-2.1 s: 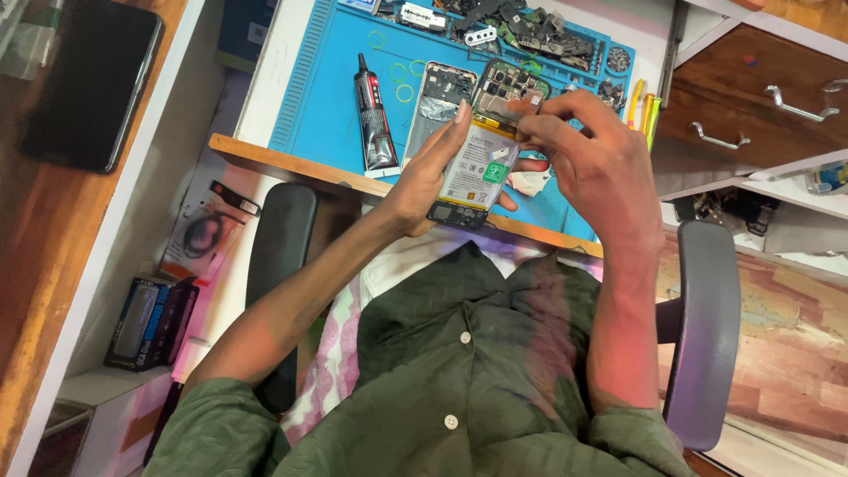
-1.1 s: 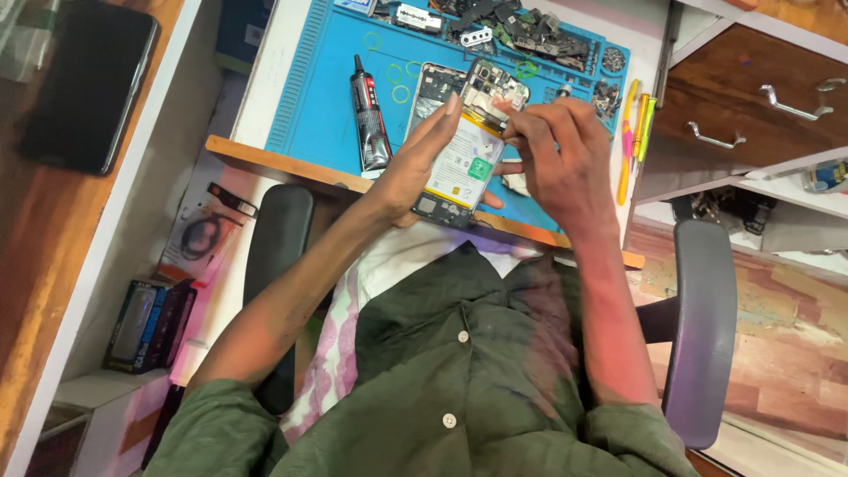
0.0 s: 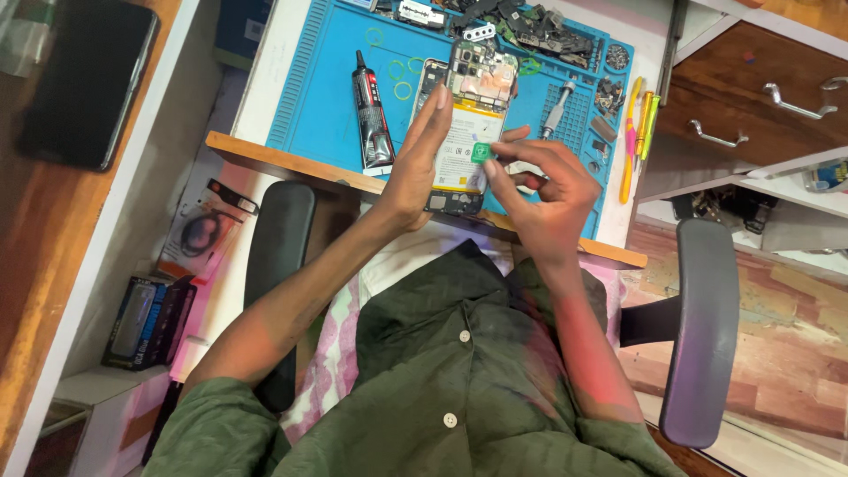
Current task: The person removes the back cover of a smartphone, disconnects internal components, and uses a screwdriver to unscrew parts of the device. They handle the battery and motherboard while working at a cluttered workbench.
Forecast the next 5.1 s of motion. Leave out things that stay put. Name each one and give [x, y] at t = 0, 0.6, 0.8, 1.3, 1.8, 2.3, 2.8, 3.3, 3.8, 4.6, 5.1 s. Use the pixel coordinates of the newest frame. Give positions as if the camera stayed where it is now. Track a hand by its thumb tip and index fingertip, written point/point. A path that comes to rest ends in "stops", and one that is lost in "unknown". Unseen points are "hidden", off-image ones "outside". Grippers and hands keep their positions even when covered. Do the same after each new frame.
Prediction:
opened smartphone with exposed battery: [469, 129] [465, 125] [459, 125] [459, 122] [460, 128] [461, 130] [458, 129] [461, 135] [451, 126] [410, 178] [403, 188]
left hand: [436, 100]/[467, 79] [429, 99]/[471, 72] [424, 99]/[462, 71] [419, 95]/[469, 65] [419, 104]/[468, 72] [421, 106]/[471, 79] [424, 104]/[470, 77] [429, 103]/[469, 78] [425, 91]/[460, 77] [386, 147]/[423, 142] [371, 153]/[414, 136]
right hand: [490, 165]/[499, 147] [482, 180]/[493, 157] [480, 180]/[488, 160] [490, 178]/[495, 160] [486, 185]/[493, 166] [486, 185]/[492, 167] [484, 182]/[491, 165] [603, 92]/[611, 90] outside outside [790, 35]/[802, 21]

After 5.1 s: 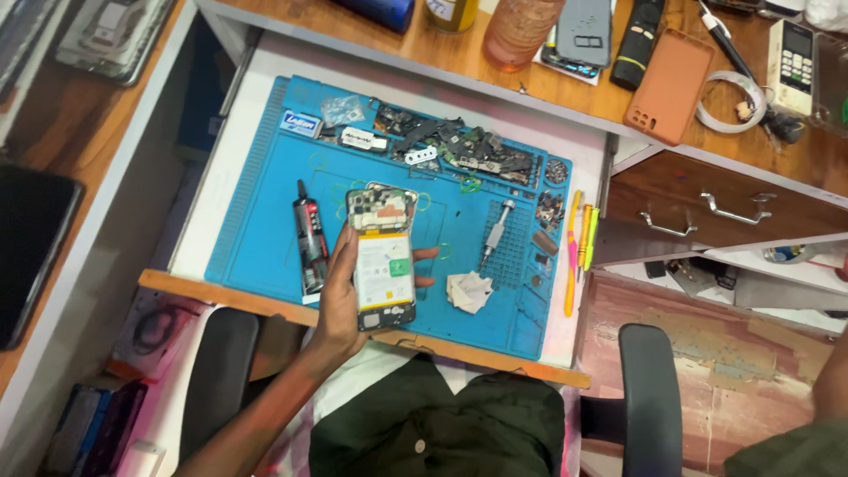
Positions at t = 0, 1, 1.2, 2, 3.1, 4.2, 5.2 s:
opened smartphone with exposed battery: [383, 260] [422, 247] [424, 250] [452, 231] [447, 230] [452, 237] [460, 240]
left hand: [351, 231]/[391, 211] [404, 217]/[444, 208] [408, 216]/[448, 208] [442, 252]/[463, 194] [448, 250]/[450, 191] [454, 257]/[461, 198] [446, 261]/[466, 208]
right hand: [713, 106]/[721, 95] [466, 240]/[453, 222] [471, 240]/[452, 225] [468, 228]/[468, 221] [468, 231]/[467, 227] [474, 237]/[481, 230] [466, 232]/[470, 224]

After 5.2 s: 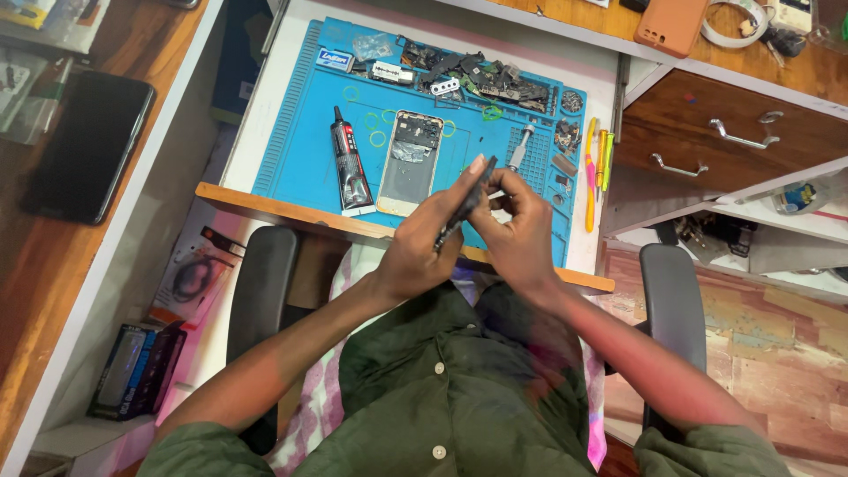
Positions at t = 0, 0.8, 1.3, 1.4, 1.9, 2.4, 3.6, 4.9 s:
opened smartphone with exposed battery: [466, 203] [444, 187] [442, 184] [439, 182] [434, 174] [432, 178] [406, 166] [414, 168]
black smartphone with dark screen: [87, 147] [87, 147] [87, 147] [87, 147] [87, 147] [87, 147] [87, 147] [177, 170]
left hand: [453, 225]/[471, 166] [453, 209]/[444, 154] [457, 201]/[452, 154] [454, 199]/[449, 154] [445, 183]/[442, 146] [449, 192]/[433, 137] [433, 175]/[408, 142] [444, 173]/[419, 141]
right hand: [473, 196]/[476, 188] [463, 193]/[465, 184] [468, 188]/[475, 175] [466, 187]/[472, 177] [452, 193]/[457, 181] [462, 192]/[466, 185] [85, 181]/[167, 225] [242, 162]/[159, 173]

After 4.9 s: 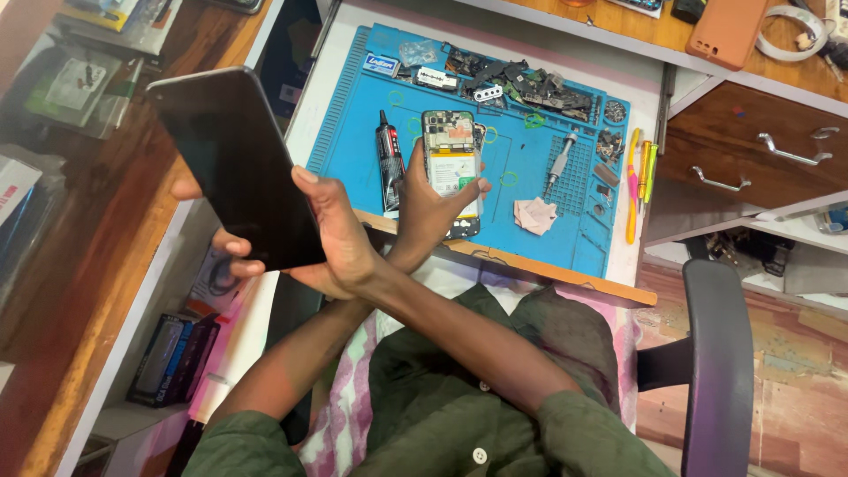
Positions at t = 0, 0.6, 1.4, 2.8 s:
black smartphone with dark screen: [240, 170] [225, 195] [254, 172] [287, 144]
right hand: [296, 163]/[219, 171] [293, 186]/[234, 202] [318, 163]/[238, 168] [356, 136]/[262, 145]

